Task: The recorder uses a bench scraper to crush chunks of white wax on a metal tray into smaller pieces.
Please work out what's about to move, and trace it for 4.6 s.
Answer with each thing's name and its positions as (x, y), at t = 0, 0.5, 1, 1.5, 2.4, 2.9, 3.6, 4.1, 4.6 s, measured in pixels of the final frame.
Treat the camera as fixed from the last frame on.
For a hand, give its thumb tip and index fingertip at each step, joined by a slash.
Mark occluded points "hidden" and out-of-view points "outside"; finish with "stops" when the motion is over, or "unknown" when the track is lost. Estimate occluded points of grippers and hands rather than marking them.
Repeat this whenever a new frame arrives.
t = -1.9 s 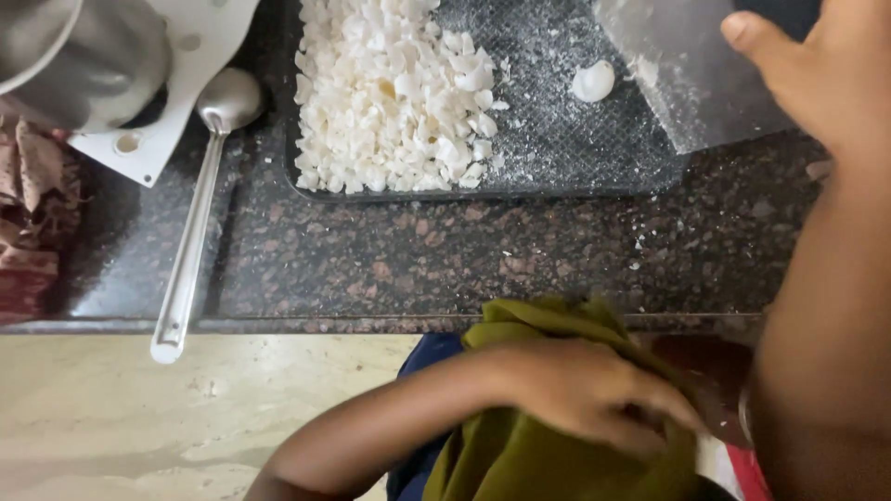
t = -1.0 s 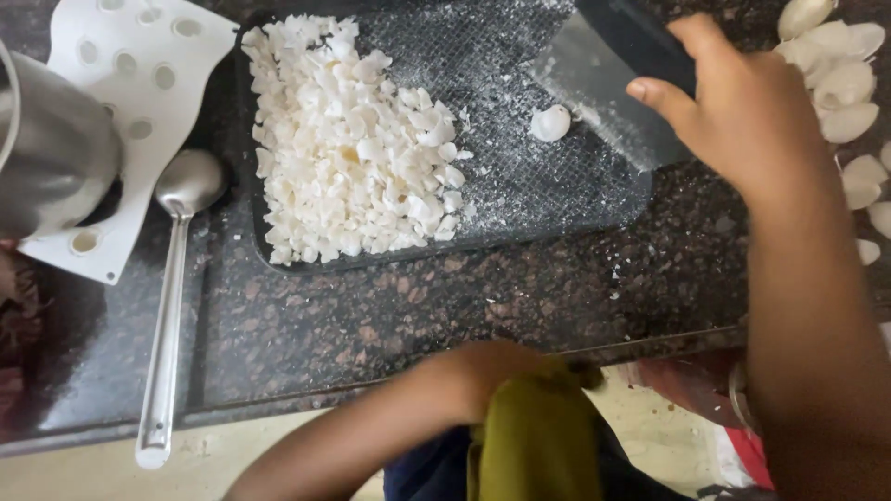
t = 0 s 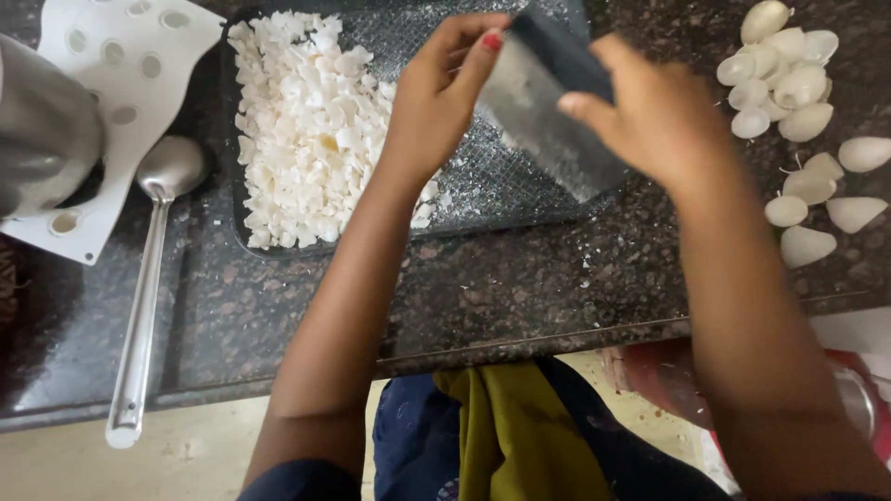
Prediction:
steel bench scraper with black handle: (550, 100) (575, 108) (648, 90) (604, 69) (488, 46) (494, 58) (597, 48) (660, 53) (544, 56)
cone-shaped white wax chunk: (525, 106) (525, 106) (522, 109) (510, 100) (510, 100) (503, 108) (490, 121) (537, 108) (514, 95)
left hand: (499, 46)/(506, 24) (505, 52)/(507, 22) (530, 143)/(541, 97) (475, 30)/(477, 24) outside/(479, 23) outside/(464, 6) (509, 106)/(507, 11) (551, 81)/(534, 64) (503, 140)/(472, 73)
right hand: (572, 101)/(603, 56) (584, 121)/(619, 77) (670, 100)/(718, 67) (628, 83)/(669, 43) (500, 62)/(525, 22) (491, 59)/(513, 21) (615, 59)/(654, 13) (686, 62)/(734, 21) (559, 73)/(591, 30)

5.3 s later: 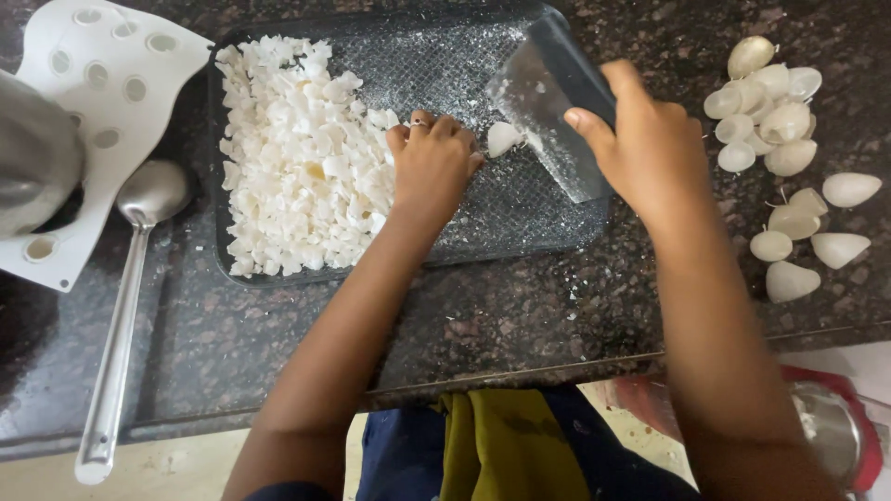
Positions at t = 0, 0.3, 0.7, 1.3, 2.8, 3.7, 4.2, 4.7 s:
steel bench scraper with black handle: (551, 104) (518, 122) (520, 112) (584, 119) (524, 101) (517, 112) (520, 117) (531, 135)
left hand: (476, 164)/(463, 146) (484, 162)/(468, 159) (384, 165)/(381, 156) (452, 148)/(448, 144) (509, 19)/(506, 41) (503, 26)/(504, 74) (509, 24)/(504, 76) (510, 37)/(509, 79)
right hand: (569, 119)/(598, 88) (533, 129)/(563, 92) (533, 123)/(562, 90) (609, 121)/(641, 96) (530, 114)/(561, 74) (525, 119)/(553, 77) (527, 121)/(559, 91) (544, 162)/(574, 127)

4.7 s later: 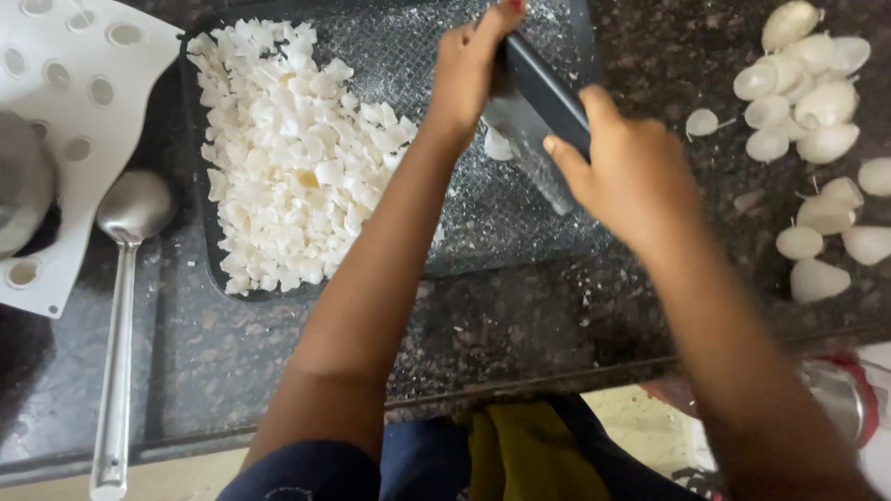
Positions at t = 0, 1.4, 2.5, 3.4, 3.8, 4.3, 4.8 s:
steel bench scraper with black handle: (532, 118) (467, 115) (532, 102) (514, 110) (429, 72) (639, 43) (552, 56)
cone-shaped white wax chunk: (498, 143) (498, 143) (498, 143) (498, 143) (509, 124) (517, 108) (486, 112)
left hand: (507, 11)/(506, 57) (408, 10)/(421, 15) (469, 16)/(494, 24) (458, 61)/(465, 92) outside (530, 135)/(533, 87) outside
right hand: (548, 148)/(578, 109) (495, 143)/(507, 82) (572, 131)/(587, 63) (551, 130)/(538, 99) (482, 114)/(486, 50) (673, 64)/(711, 8) (593, 90)/(616, 30)

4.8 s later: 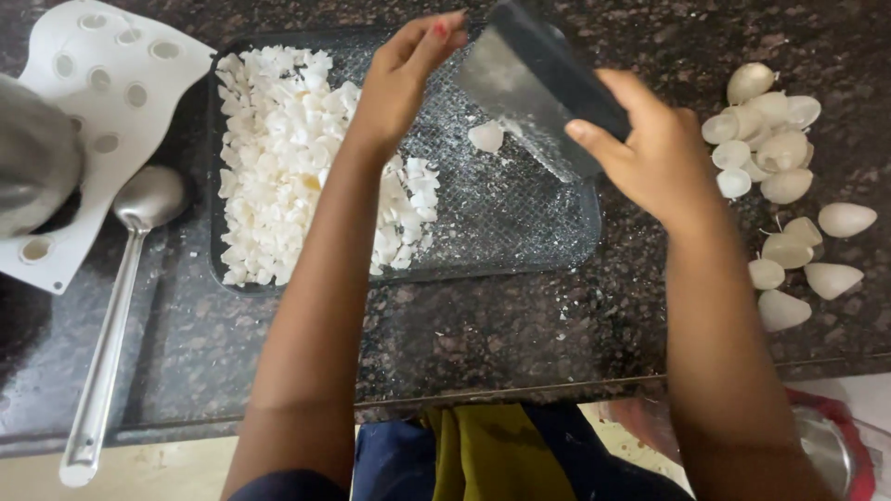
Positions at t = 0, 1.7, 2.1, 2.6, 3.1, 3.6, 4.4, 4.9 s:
steel bench scraper with black handle: (540, 92) (534, 87) (513, 105) (512, 107) (495, 112) (524, 66) (512, 90) (484, 100)
left hand: (447, 35)/(459, 20) outside/(490, 3) (498, 12)/(495, 34) (501, 10)/(509, 23) (489, 16)/(482, 37) outside/(456, 2) (463, 33)/(462, 62) (433, 46)/(436, 81)
right hand: (574, 125)/(597, 75) (542, 112)/(572, 57) (527, 127)/(549, 79) (519, 121)/(547, 74) (502, 134)/(528, 91) (540, 85)/(566, 26) (544, 105)/(544, 56) (508, 118)/(511, 74)

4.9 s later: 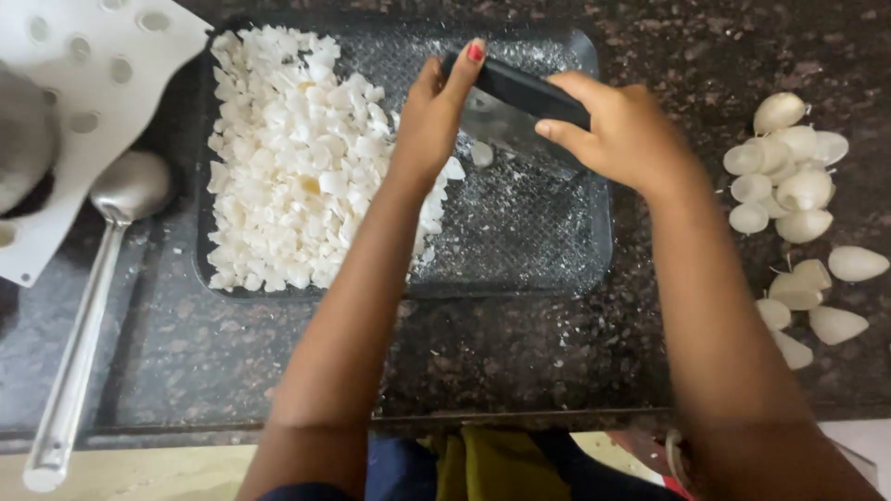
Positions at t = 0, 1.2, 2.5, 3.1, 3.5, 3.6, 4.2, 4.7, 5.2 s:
steel bench scraper with black handle: (518, 109) (556, 124) (520, 87) (824, 234) outside outside (714, 241) (661, 182) (582, 156)
round white wax chunk: (748, 217) (748, 217) (748, 217) (768, 236) (777, 245) (772, 245) (550, 189) (552, 183) (541, 176)
left hand: (472, 48)/(466, 83) (557, 16)/(537, 23) (367, 51)/(368, 39) (669, 140)/(671, 121) (743, 255)/(771, 240) (748, 243)/(760, 236) (557, 179)/(541, 173) (546, 175)/(549, 148) (606, 68)/(593, 54)
right hand: (542, 131)/(549, 84) (561, 133)/(597, 90) (523, 121)/(547, 86) (832, 296)/(841, 270) outside outside (734, 286)/(762, 255) (677, 208)/(717, 174) (590, 172)/(625, 129)

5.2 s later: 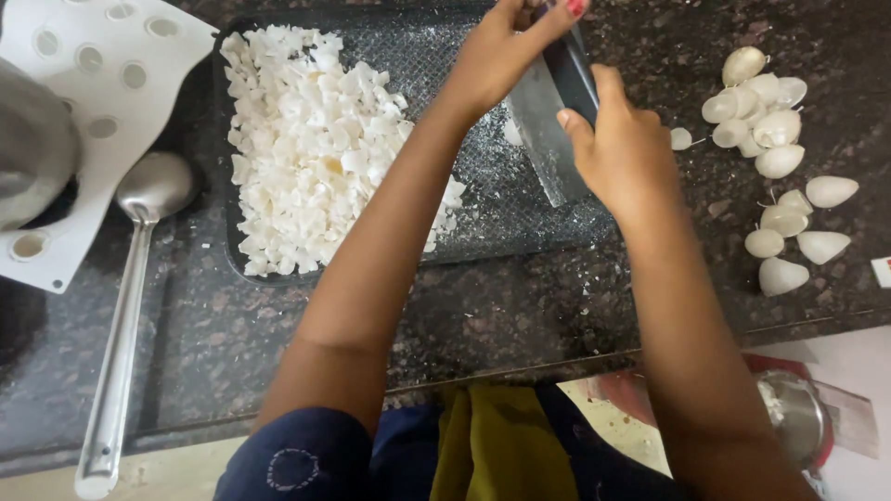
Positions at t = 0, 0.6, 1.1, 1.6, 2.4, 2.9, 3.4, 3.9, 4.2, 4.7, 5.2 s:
steel bench scraper with black handle: (554, 104) (556, 103) (563, 104) (570, 113) (545, 98) (589, 68) (574, 93) (545, 83) (532, 92) (534, 51) (562, 81)
left hand: (569, 9)/(555, 1) (581, 13)/(570, 13) (585, 21)/(566, 15) (603, 12)/(580, 26) (560, 6)/(543, 10) unknown
right hand: (563, 117)/(594, 70) (564, 117)/(599, 68) (566, 111)/(600, 66) (580, 106)/(617, 59) (543, 107)/(578, 62) (600, 68)/(637, 12) (583, 113)/(610, 53) (564, 119)/(573, 64) (551, 118)/(562, 74) (560, 73)/(570, 4) (593, 93)/(576, 41)

